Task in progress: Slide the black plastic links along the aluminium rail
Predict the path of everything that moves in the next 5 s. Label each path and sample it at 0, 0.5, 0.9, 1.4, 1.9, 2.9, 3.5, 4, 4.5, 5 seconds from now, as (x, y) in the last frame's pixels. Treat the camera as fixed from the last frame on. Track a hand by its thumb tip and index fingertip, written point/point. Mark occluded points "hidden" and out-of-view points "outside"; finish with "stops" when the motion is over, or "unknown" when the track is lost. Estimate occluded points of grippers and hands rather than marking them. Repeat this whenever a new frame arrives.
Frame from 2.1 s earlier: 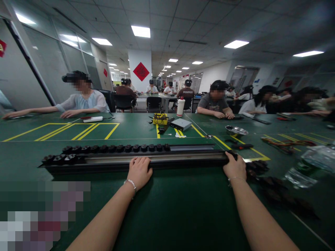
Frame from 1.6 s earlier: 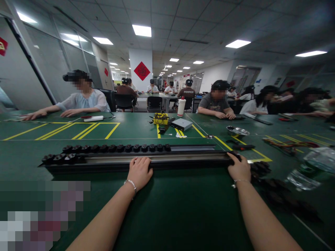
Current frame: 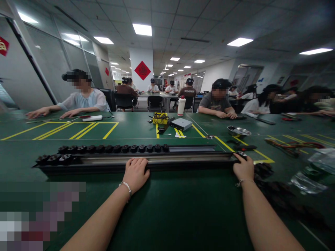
left hand: (148, 169)/(149, 164) (148, 169)/(149, 164) (148, 169)/(149, 164) (148, 169)/(149, 164) (148, 169)/(149, 164) (140, 165)/(139, 157) (72, 157)/(61, 154) unknown
right hand: (236, 164)/(235, 155) (235, 163)/(235, 155) (234, 163)/(235, 154) (234, 163)/(235, 155) (240, 163)/(244, 157) (237, 172)/(240, 169) (237, 172)/(242, 170) (195, 162)/(195, 152) (172, 169)/(171, 160) (172, 170)/(170, 160)

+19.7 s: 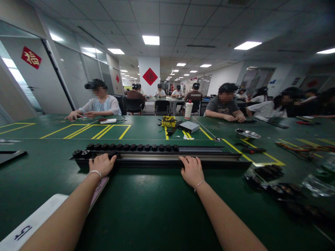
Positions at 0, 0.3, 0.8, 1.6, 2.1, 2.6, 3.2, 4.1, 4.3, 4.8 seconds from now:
black plastic link: (111, 154) hidden hidden (113, 154) (114, 154) (116, 154) (121, 154) (123, 154) (123, 154) (127, 155)

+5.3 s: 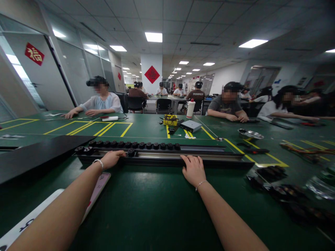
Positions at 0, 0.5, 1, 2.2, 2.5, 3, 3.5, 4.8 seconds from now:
black plastic link: (132, 153) (135, 153) (135, 153) (138, 154) (139, 154) (139, 153) stops
left hand: (118, 157)/(125, 158) (123, 157)/(130, 158) (132, 162)/(131, 157) (138, 159)/(133, 157) stops

